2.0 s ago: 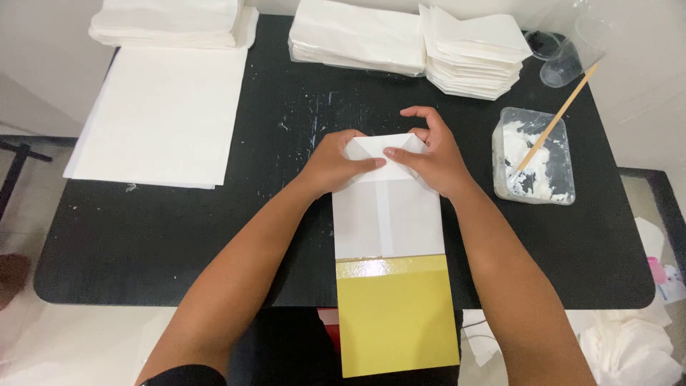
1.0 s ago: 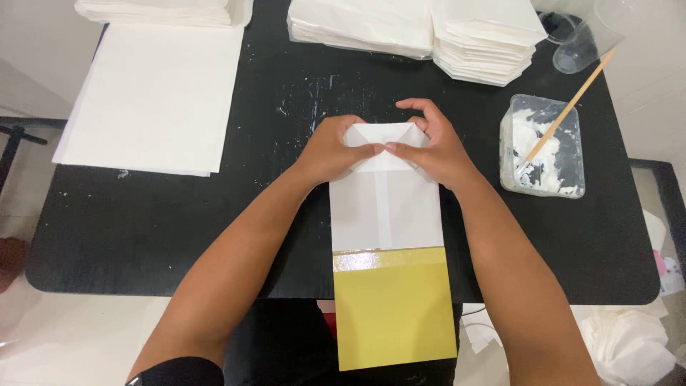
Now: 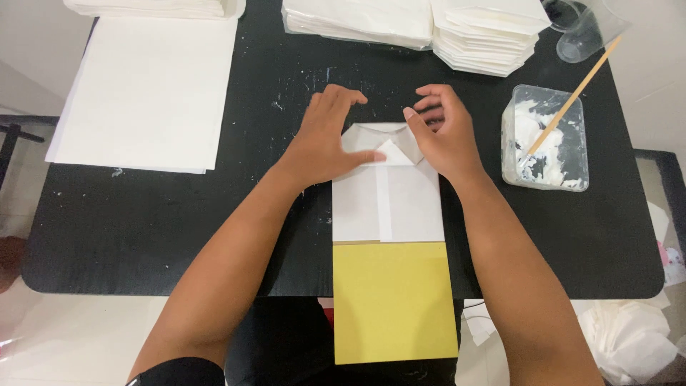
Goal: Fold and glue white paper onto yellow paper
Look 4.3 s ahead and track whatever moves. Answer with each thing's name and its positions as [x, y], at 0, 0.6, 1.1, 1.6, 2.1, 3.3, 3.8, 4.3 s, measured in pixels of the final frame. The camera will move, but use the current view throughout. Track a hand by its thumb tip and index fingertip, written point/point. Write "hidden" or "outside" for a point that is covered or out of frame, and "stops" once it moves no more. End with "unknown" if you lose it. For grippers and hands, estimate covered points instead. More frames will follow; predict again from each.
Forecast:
long wooden glue brush: [571, 100] [572, 98] [637, 90] [661, 85] [679, 79] [667, 91] [665, 94] [594, 96]
left hand: [380, 156]/[365, 102] [374, 162]/[372, 140] [376, 160]/[375, 139] [377, 161]/[375, 138] [377, 161]/[377, 138] [385, 163]/[386, 143] [388, 162]/[392, 136] [412, 165]/[414, 176]
right hand: [407, 111]/[419, 93] [588, 75]/[606, 94] [649, 77]/[651, 84] outside outside/[681, 72] outside outside [619, 76]/[632, 71]

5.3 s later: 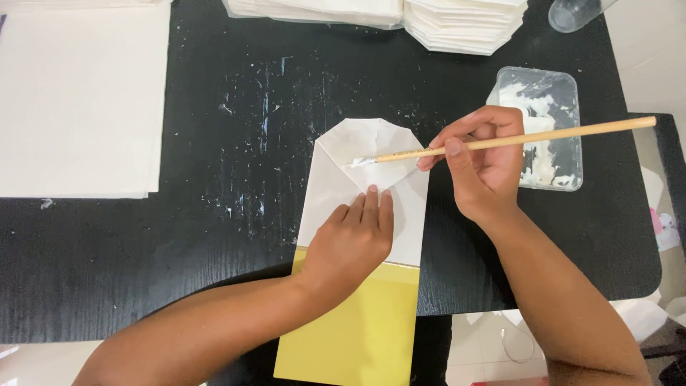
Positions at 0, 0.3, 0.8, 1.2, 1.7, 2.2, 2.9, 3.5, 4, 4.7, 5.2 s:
long wooden glue brush: [504, 142] [495, 144] [497, 146] [502, 148] [526, 143] [525, 142] [516, 144] [520, 141] [497, 151] [533, 133] [532, 140]
left hand: [364, 216]/[386, 197] [367, 215]/[388, 197] [367, 217]/[383, 198] [365, 216]/[380, 198] [374, 218]/[379, 200] [354, 185]/[354, 173] [326, 165]/[359, 174] [331, 170]/[362, 181] [321, 157]/[363, 157] [328, 155]/[371, 177] [326, 156]/[371, 178]
right hand: [453, 140]/[469, 118] [445, 143]/[461, 121] [445, 146]/[458, 127] [449, 149]/[461, 130] [468, 152]/[481, 130] [467, 153]/[481, 128] [463, 155]/[476, 128] [469, 151]/[481, 129] [444, 156]/[455, 135] [475, 142]/[497, 123] [491, 144]/[512, 120]

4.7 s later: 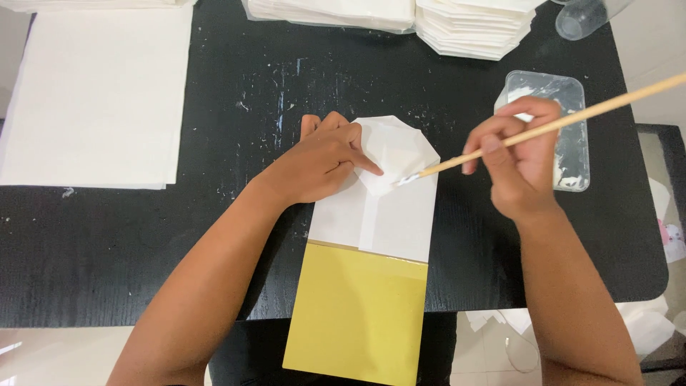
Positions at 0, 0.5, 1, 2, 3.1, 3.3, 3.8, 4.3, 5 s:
long wooden glue brush: [542, 130] [542, 135] [542, 136] [553, 128] [536, 137] [521, 135] [541, 126] outside [585, 92]
left hand: [341, 151]/[382, 174] [339, 152]/[382, 175] [344, 162]/[376, 176] [347, 164]/[382, 176] [351, 153]/[377, 144] [353, 159]/[377, 152] [349, 151]/[384, 154] [357, 151]/[386, 157] [353, 159]/[381, 158]
right hand: [486, 138]/[507, 120] [502, 139]/[522, 117] [485, 152]/[499, 122] [503, 131]/[524, 115] [484, 146]/[498, 121] [470, 146]/[481, 124] [488, 133]/[503, 119] outside [578, 84]/[588, 85]

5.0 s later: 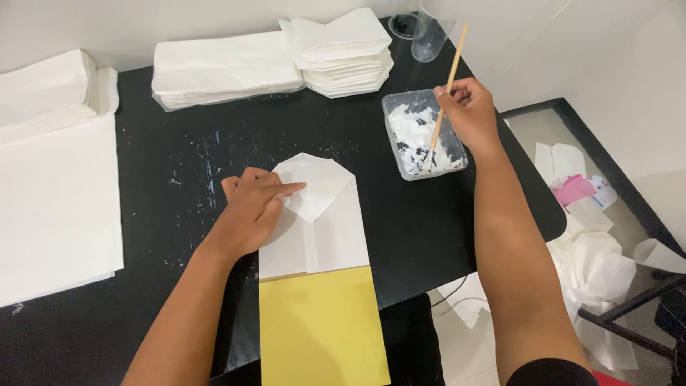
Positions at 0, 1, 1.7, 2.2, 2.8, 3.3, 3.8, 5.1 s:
white paper bag wrapped around yellow card: [315, 264] [311, 263] [311, 262] [313, 250] stops
long wooden glue brush: [446, 95] [427, 99] stops
left hand: [275, 197]/[302, 190] [289, 214]/[291, 198] [287, 202]/[301, 186] [288, 196]/[293, 184] [272, 208]/[274, 203] [294, 213]/[289, 189] [272, 205]/[274, 199] [272, 208]/[273, 202]
right hand: [436, 92]/[445, 90] [324, 215]/[315, 199] [321, 204]/[313, 187] [314, 195]/[300, 179] [310, 194]/[295, 179] [319, 197]/[320, 196] [310, 194]/[292, 180] [317, 199]/[310, 189]

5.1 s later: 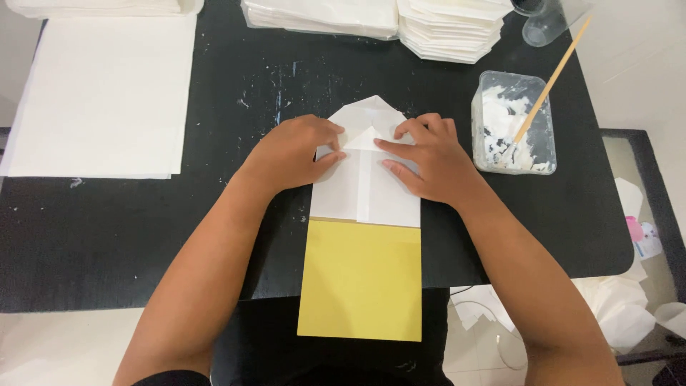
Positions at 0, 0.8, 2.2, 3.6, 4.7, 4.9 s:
white paper bag wrapped around yellow card: [364, 211] [364, 212] [365, 210] [365, 211] [372, 224] [374, 226]
long wooden glue brush: [550, 85] [550, 85] [567, 89] [624, 74] [610, 90] [602, 91]
left hand: [339, 157]/[339, 151] [334, 158]/[340, 157] [344, 155]/[351, 135] [343, 155]/[341, 152] [360, 165]/[344, 124] [377, 173]/[369, 143]
right hand: [385, 161]/[379, 149] [384, 157]/[374, 132] [564, 81]/[560, 84] [603, 74]/[602, 78] [643, 83]/[639, 82] [645, 81]/[641, 82]

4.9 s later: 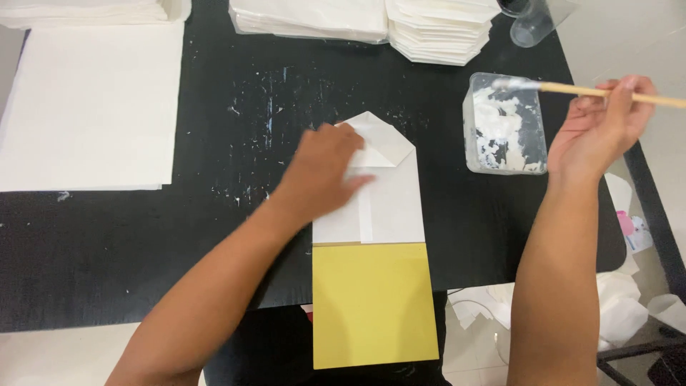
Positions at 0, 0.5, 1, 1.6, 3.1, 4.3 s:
long wooden glue brush: [590, 92] [495, 107] [464, 100] [457, 102] [457, 99] [463, 107]
left hand: [370, 178]/[361, 148] [395, 187]/[379, 130] [396, 189]/[390, 139] [396, 189]/[390, 141] [391, 183]/[373, 132] [392, 185]/[371, 131]
right hand: [631, 81]/[627, 82] [481, 91]/[493, 90] [406, 101]/[419, 100] [402, 103]/[414, 102] [409, 96]/[419, 96] [409, 102]/[420, 87]

